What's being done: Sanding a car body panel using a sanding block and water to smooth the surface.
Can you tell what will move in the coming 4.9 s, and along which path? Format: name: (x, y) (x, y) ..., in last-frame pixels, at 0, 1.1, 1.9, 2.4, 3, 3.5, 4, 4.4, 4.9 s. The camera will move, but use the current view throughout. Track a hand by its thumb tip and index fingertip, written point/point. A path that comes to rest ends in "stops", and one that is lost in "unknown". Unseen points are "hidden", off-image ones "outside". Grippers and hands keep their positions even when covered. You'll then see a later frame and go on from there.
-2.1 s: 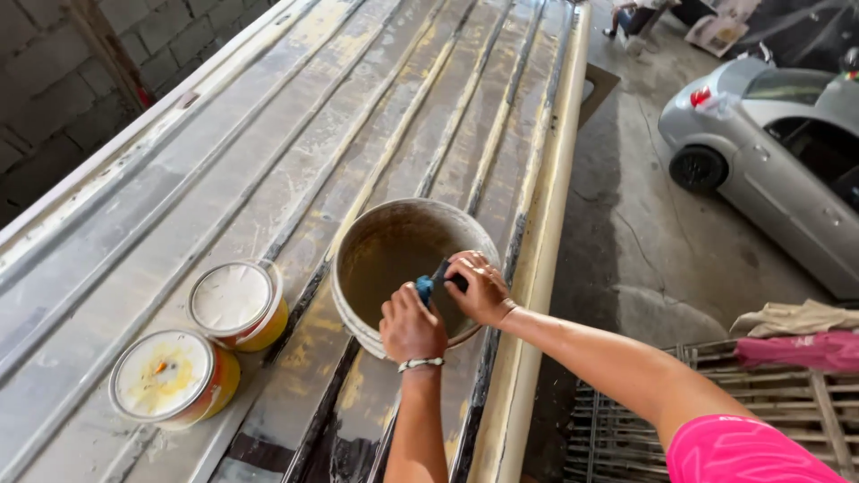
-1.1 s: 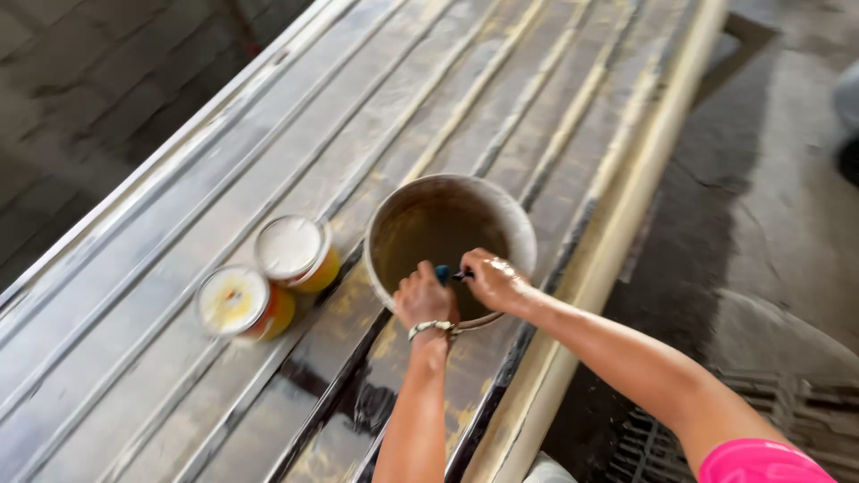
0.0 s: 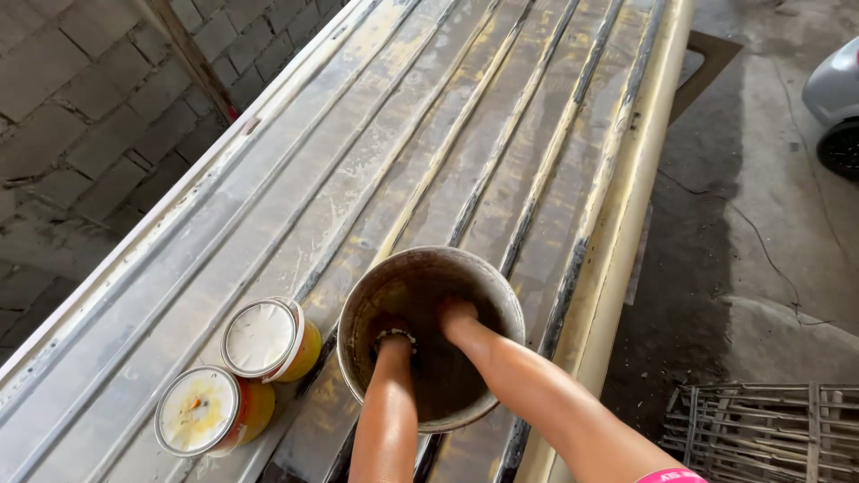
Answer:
left hand: (471, 333)/(473, 330) (508, 309)/(511, 297) outside outside outside outside outside outside outside
right hand: (470, 314)/(469, 313) (499, 310)/(491, 310) outside outside outside outside outside outside outside

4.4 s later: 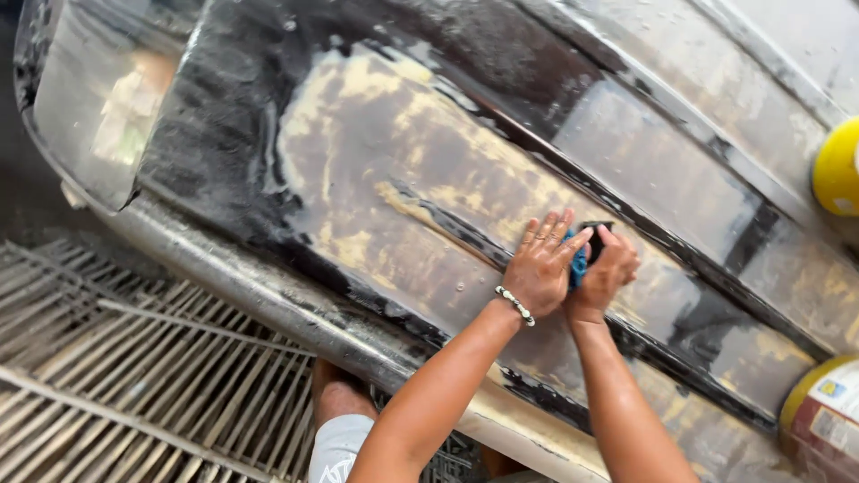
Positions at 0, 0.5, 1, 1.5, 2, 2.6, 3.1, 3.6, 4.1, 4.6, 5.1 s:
blue cloth rag: (576, 258) (415, 186) (513, 270) (459, 259) (487, 239) (316, 186) (525, 363) (354, 225) (289, 266) (481, 319) (306, 188)
black sanding block: (596, 236) (542, 210) (568, 221) (584, 260) (598, 262) stops
left hand: (567, 259)/(587, 227) (407, 167)/(412, 135) (532, 270)/(531, 245) (464, 260)/(444, 221) (495, 257)/(507, 223) (305, 183)/(268, 155) (522, 361)/(528, 329) (339, 218)/(337, 198) (275, 263)/(258, 236) (498, 319)/(473, 282) (289, 171)/(303, 167)
right hand: (589, 244)/(603, 231) (537, 214)/(548, 197) (563, 223)/(575, 208) (577, 266)/(588, 252) (591, 267)/(603, 253) (594, 272)/(605, 259) (587, 269)/(599, 254) stops

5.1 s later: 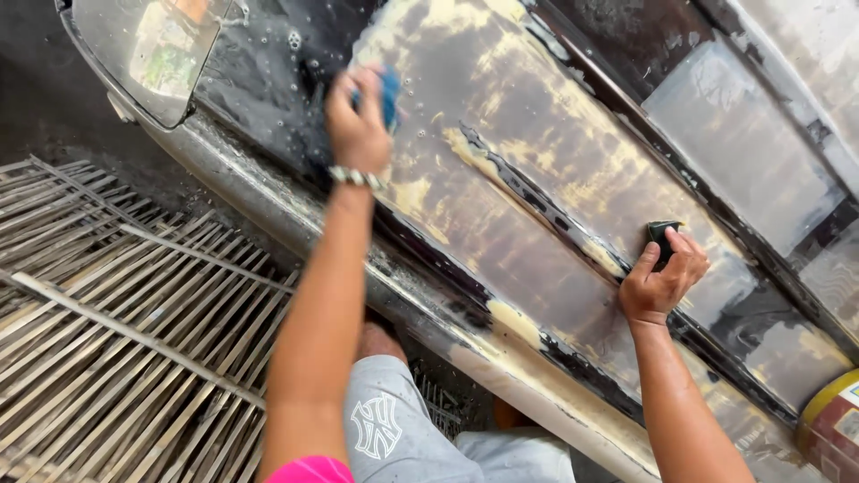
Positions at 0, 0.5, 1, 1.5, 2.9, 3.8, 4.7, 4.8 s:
blue cloth rag: (384, 98) (585, 270) (465, 132) (470, 259) stops
black sanding block: (662, 241) (559, 220) (519, 268) (483, 313) (400, 235) (434, 258) (349, 193) (339, 185)
left hand: (372, 74)/(383, 74) (618, 269)/(609, 257) (488, 140)/(467, 106) (435, 224)/(397, 187) (380, 153)/(337, 117) (379, 151)/(334, 116) (294, 155)/(308, 119) (305, 153)/(315, 119)
right hand: (651, 247)/(667, 233) (546, 227)/(562, 209) (493, 125)/(496, 107) (489, 330)/(488, 308) (413, 255)/(390, 238) (448, 277)/(436, 256) (333, 192)/(310, 173) (348, 208)/(329, 188)

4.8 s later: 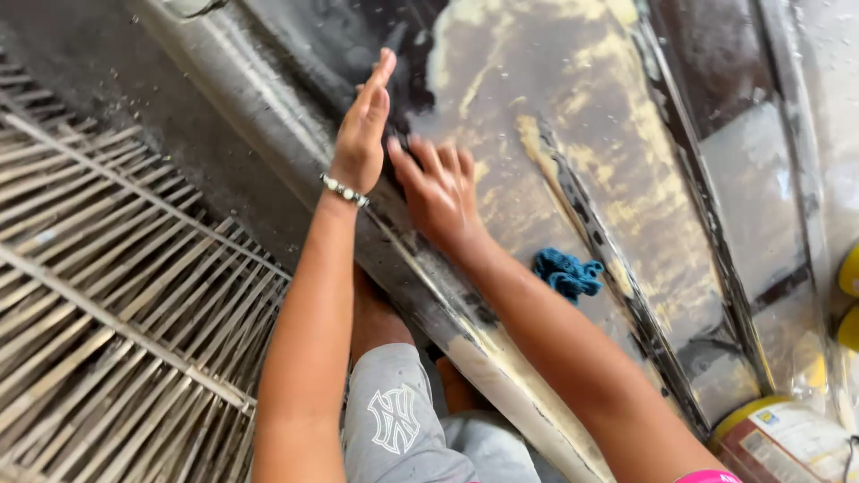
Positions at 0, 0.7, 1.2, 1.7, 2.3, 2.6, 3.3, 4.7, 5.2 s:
blue cloth rag: (568, 274) (599, 317) (593, 250) (623, 294) (586, 274) (587, 325) (564, 309) stops
black sanding block: (401, 142) (685, 354) (679, 344) (680, 340) (677, 337) (670, 328) (613, 249) (660, 306) (699, 224)
left hand: (379, 94)/(389, 55) (606, 345)/(642, 334) (593, 260)/(621, 220) (631, 302)/(634, 250) (601, 307)/(621, 247) (601, 347)/(625, 300) (569, 248)/(581, 197) (567, 241)/(591, 189) (656, 179)/(670, 132)
right hand: (402, 171)/(392, 143) (675, 352)/(692, 348) (674, 342)/(697, 340) (667, 339)/(693, 334) (665, 340)/(690, 331) (663, 334)/(688, 323) (601, 267)/(615, 238) (641, 323)/(667, 297) (692, 230)/(711, 212)

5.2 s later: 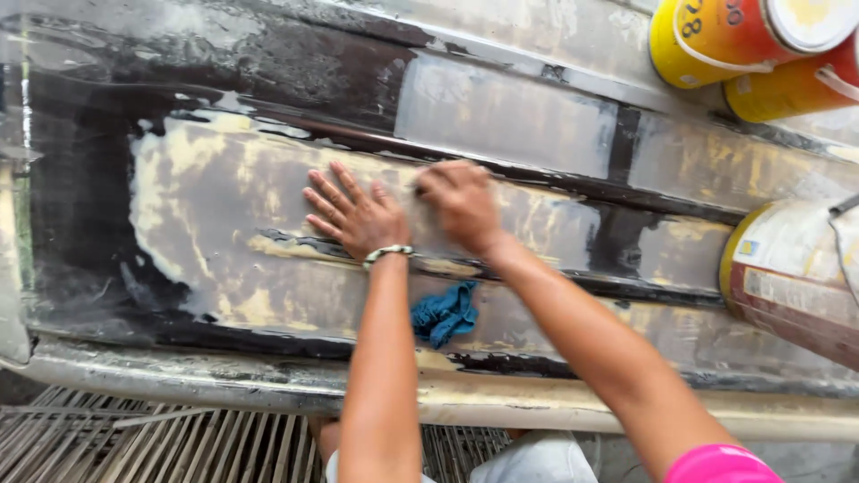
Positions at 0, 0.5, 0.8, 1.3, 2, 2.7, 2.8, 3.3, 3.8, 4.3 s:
blue cloth rag: (446, 314) (446, 314) (446, 314) (446, 314) (446, 314) (446, 314) (446, 314) (446, 314) (443, 316) (538, 168)
black sanding block: (427, 189) (433, 128) (379, 104) (405, 78) (432, 63) (448, 77) (454, 130) (483, 53) (498, 142) (504, 121)
left hand: (377, 185)/(333, 162) (386, 175)/(327, 159) (384, 171)/(325, 155) (389, 168)/(330, 152) (395, 169)/(331, 168) (429, 156)/(393, 119) (428, 156)/(393, 119) (435, 148)/(395, 107) (441, 334)/(464, 311) (583, 148)/(559, 157)
right hand: (429, 196)/(422, 174) (432, 142)/(415, 130) (378, 127)/(364, 109) (415, 91)/(400, 67) (438, 71)/(426, 51) (455, 88)/(450, 61) (454, 145)/(448, 122) (487, 84)/(478, 56) (508, 145)/(505, 117) (506, 130)/(505, 109)

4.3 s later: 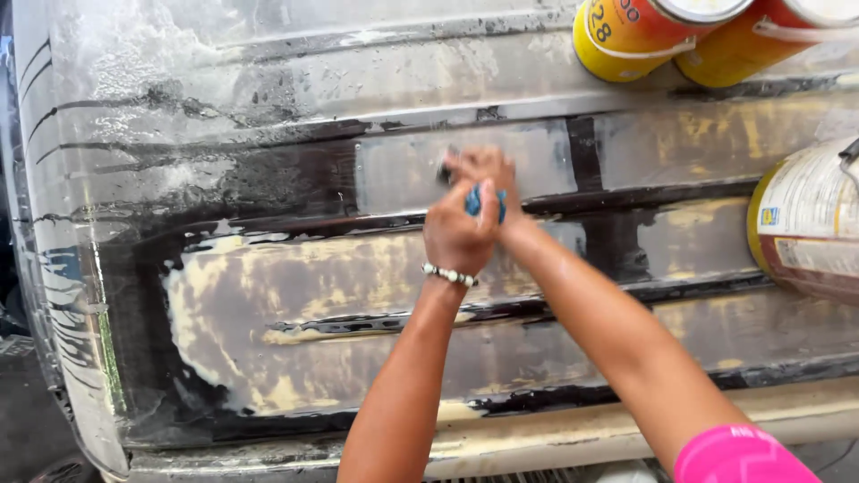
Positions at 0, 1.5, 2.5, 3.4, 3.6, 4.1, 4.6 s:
blue cloth rag: (485, 203) (437, 222) (434, 218) (446, 267) (447, 265) (441, 270) (441, 273)
black sanding block: (448, 169) (522, 173) (544, 173) (562, 178) (568, 178) (617, 182) (614, 186)
left hand: (492, 184)/(480, 195) (455, 236)/(440, 202) (447, 229)/(433, 196) (467, 279)/(447, 249) (471, 290)/(448, 262) (465, 289)/(443, 259) (463, 287)/(442, 258)
right hand: (452, 176)/(446, 159) (533, 175)/(521, 158) (543, 187)/(536, 170) (555, 194)/(553, 171) (563, 193)/(563, 169) (610, 195)/(611, 174) (607, 198)/(606, 178)

